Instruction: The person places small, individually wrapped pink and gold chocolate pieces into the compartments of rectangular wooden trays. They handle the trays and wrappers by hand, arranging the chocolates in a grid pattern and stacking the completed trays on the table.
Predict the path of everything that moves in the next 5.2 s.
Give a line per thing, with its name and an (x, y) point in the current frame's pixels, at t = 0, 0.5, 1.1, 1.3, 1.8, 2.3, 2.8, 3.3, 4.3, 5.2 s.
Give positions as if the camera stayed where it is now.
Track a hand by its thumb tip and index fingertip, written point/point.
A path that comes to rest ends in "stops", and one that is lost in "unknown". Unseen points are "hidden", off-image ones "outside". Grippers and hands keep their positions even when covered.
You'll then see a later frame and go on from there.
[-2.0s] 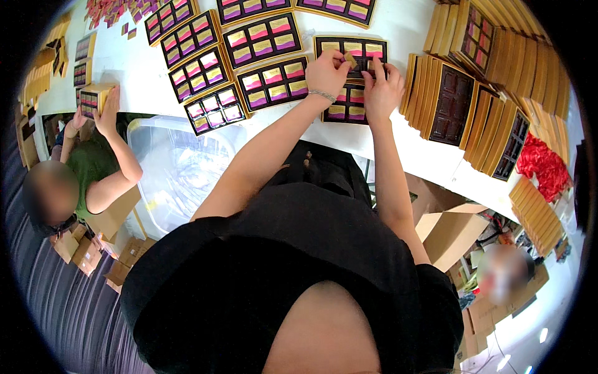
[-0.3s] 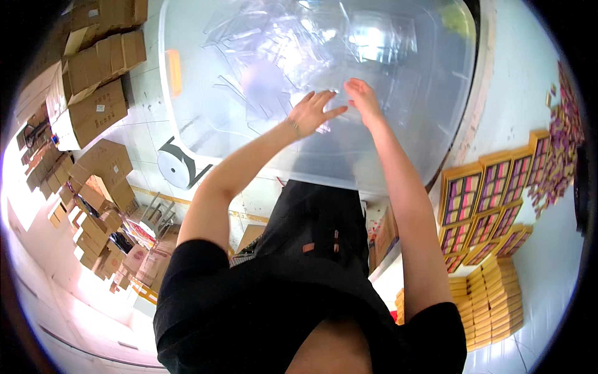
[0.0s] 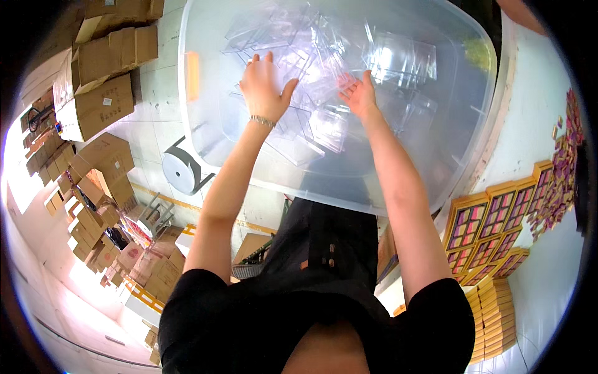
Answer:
gold tray of chocolates: (466, 223) (466, 223) (466, 223) (466, 223) (466, 223) (466, 223) (466, 223) (466, 223) (459, 214) (542, 164)
bunch of clear plastic lids: (313, 61) (311, 64) (341, 69) (421, 97) (532, 290) (548, 238) (549, 225) stops
clear plastic lid: hidden hidden hidden hidden hidden hidden (509, 283) (466, 261) (452, 206) (528, 138)
left hand: (298, 87)/(276, 57) (299, 88)/(261, 53) (361, 119)/(324, 60) (413, 170)/(447, 135) (509, 298)/(520, 318) (552, 237)/(558, 245) (506, 287)/(519, 286) (471, 194)/(468, 174) (449, 178)/(434, 164) (537, 180)/(539, 162)
right hand: (370, 71)/(345, 75) (352, 57)/(323, 60) (394, 82)/(372, 66) (462, 153)/(445, 108) (503, 297)/(521, 279) (535, 242)/(541, 232) (481, 287)/(515, 283) (431, 266)/(472, 261) (428, 217)/(466, 206) (549, 232)/(548, 237)

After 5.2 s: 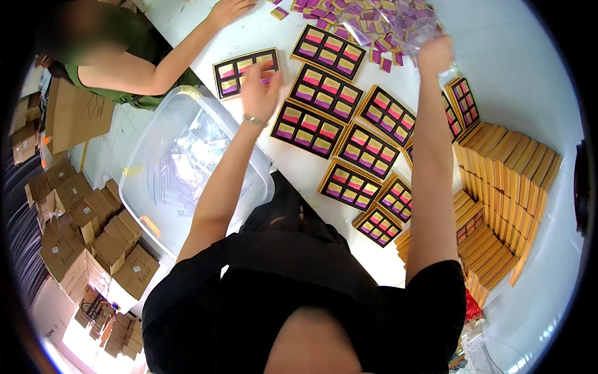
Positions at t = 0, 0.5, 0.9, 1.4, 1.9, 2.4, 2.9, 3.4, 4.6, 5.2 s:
gold tray of chocolates: (307, 129) (307, 129) (307, 129) (303, 132) (296, 131) (293, 136) (241, 62) stops
gold tray of chocolates: (325, 93) (325, 93) (325, 93) (325, 93) (325, 93) (325, 93) (325, 93) (327, 92) (311, 117) (305, 122)
clear plastic lid: (416, 33) (308, 131) (343, 119) (307, 131) (298, 131) (294, 136) (241, 62) stops
clear plastic lid: hidden hidden hidden hidden hidden hidden (364, 17) (372, 26) (313, 116) (306, 121)
left hand: (282, 73)/(270, 64) (307, 140)/(317, 122) (279, 147)/(274, 104) (280, 145)/(283, 98) (276, 133)/(257, 106) (275, 133)/(267, 115) (217, 64)/(201, 54) (316, 130)/(317, 82) (281, 127)/(269, 109) (275, 123)/(268, 116)
right hand: (433, 38)/(441, 41) (318, 186)/(334, 137) (333, 159)/(363, 120) (321, 161)/(331, 120) (311, 155)/(312, 114) (303, 160)/(309, 121) (374, 17)/(388, 13) (351, 27)/(379, 8) (327, 142)/(323, 102) (317, 143)/(303, 107)

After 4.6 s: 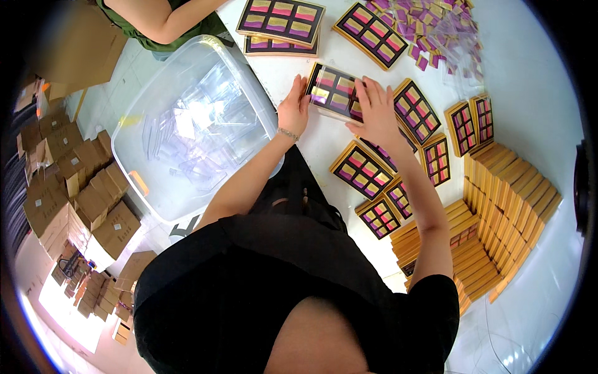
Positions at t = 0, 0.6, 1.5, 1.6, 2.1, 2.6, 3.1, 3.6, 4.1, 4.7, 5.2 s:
gold tray of chocolates: (340, 93) (331, 97) (307, 66) (281, 14) (276, 11) (276, 11) (276, 11) hidden hidden hidden hidden
gold tray of chocolates: (371, 36) (371, 36) (371, 36) (371, 36) (371, 36) (372, 33) (372, 38) (276, 9) (281, 23) (285, 16) (285, 16)
clear plastic lid: (340, 93) (332, 97) (307, 67) (281, 14) (276, 11) (276, 11) (276, 11) hidden hidden hidden hidden
clear plastic lid: hidden hidden hidden hidden hidden (373, 30) (374, 38) (276, 9) (281, 23) (285, 16) (285, 16)
left hand: (306, 96)/(297, 76) (301, 91)/(293, 82) (277, 63)/(264, 47) (249, 18)/(242, 10) (331, 13)/outside outside/(339, 10) (349, 26)/(341, 15) (246, 4)/(250, 8) (251, 19)/(261, 23) (362, 54)/(363, 31) (391, 80)/(387, 72)
right hand: (351, 122)/(358, 81) (339, 121)/(336, 82) (321, 93)/(339, 45) (372, 40)/(408, 18) (437, 28)/outside (371, 58)/(388, 24) (365, 58)/(381, 24) (297, 4)/outside (317, 16)/(310, 21) (444, 28)/(482, 40) (420, 128)/(446, 97)

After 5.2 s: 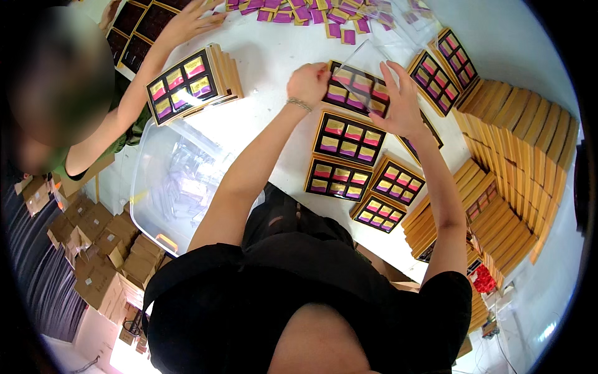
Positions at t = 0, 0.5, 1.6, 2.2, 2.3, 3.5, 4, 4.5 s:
gold tray of chocolates: (358, 91) (320, 74) (319, 72) (262, 125) (257, 126) (237, 145) stops
gold tray of chocolates: (349, 138) (349, 138) (349, 138) (349, 138) (349, 138) (338, 120) (342, 120) (348, 126)
clear plastic lid: (364, 75) (306, 106) (316, 71) (261, 127) (257, 128) (237, 145) stops
clear plastic lid: hidden hidden hidden hidden hidden (342, 117) (342, 119) (354, 143)
left hand: (327, 72)/(322, 65) (282, 63)/(290, 44) (295, 62)/(281, 52) (276, 133)/(258, 110) (270, 134)/(253, 112) (310, 129)/(321, 82) (321, 108)/(308, 86) (335, 135)/(332, 110)
right hand: (373, 111)/(382, 63) (342, 116)/(317, 76) (332, 99)/(331, 54) outside outside (362, 151)/(349, 115) (349, 144)/(330, 111) (366, 173)/(381, 116)

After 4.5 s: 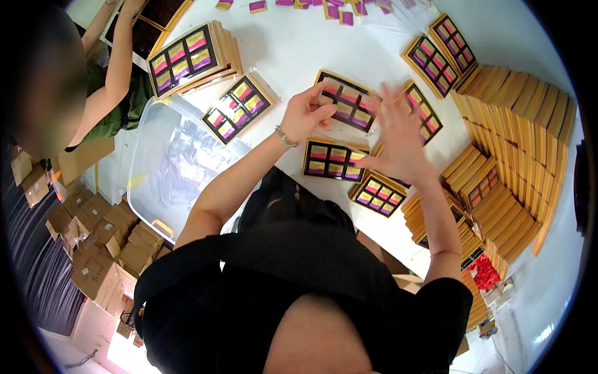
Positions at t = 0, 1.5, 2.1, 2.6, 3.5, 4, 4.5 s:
gold tray of chocolates: (237, 109) hidden (163, 83) hidden hidden hidden hidden
gold tray of chocolates: (348, 101) (240, 111) (168, 48) (190, 49) (511, 215) (520, 226) (526, 235)
clear plastic lid: (353, 117) (240, 111) (169, 47) (190, 49) (511, 218) (520, 227) (527, 236)
left hand: (333, 109)/(331, 86) (221, 121)/(206, 117) (135, 65)/(148, 60) (168, 91)/(193, 73) (517, 182)/(511, 192) (506, 174)/(504, 186) (475, 158)/(479, 177)
right hand: (365, 148)/(380, 88) (262, 128)/(231, 101) (178, 35)/(211, 12) (191, 22)/(218, 25) (502, 224)/(496, 204) (506, 232)/(521, 233) (511, 233)/(515, 229)

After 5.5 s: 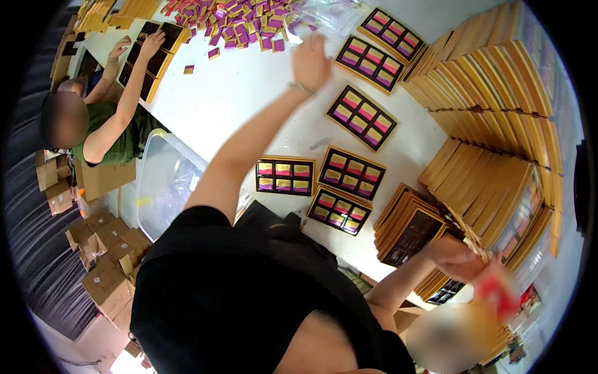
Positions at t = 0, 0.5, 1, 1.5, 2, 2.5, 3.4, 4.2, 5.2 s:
gold tray of chocolates: (285, 176) (285, 176) (285, 177) (253, 91) (253, 84) (214, 100) (200, 97) stops
gold tray of chocolates: (362, 118) (362, 118) (362, 118) (362, 118) (362, 118) (362, 118) (362, 118) (355, 115) (263, 122)
clear plastic lid: hidden hidden hidden (233, 95) (236, 82) (209, 97) (200, 97) stops
clear plastic lid: hidden hidden hidden hidden hidden hidden (328, 54) (352, 112) (263, 122)
left hand: (340, 63)/(335, 45) (284, 42)/(282, 26) (268, 202)/(274, 165) (250, 117)/(237, 73) (251, 113)/(234, 68) (235, 112)/(229, 88) (322, 62)/(327, 47) (335, 102)/(334, 87) (342, 63)/(359, 27)
right hand: (469, 240)/(494, 246) (335, 76)/(338, 42) (331, 32)/outside (284, 122)/(267, 80) (276, 112)/(265, 72) (320, 26)/outside (340, 101)/(354, 46) (349, 142)/(365, 101) (365, 106)/(393, 63)

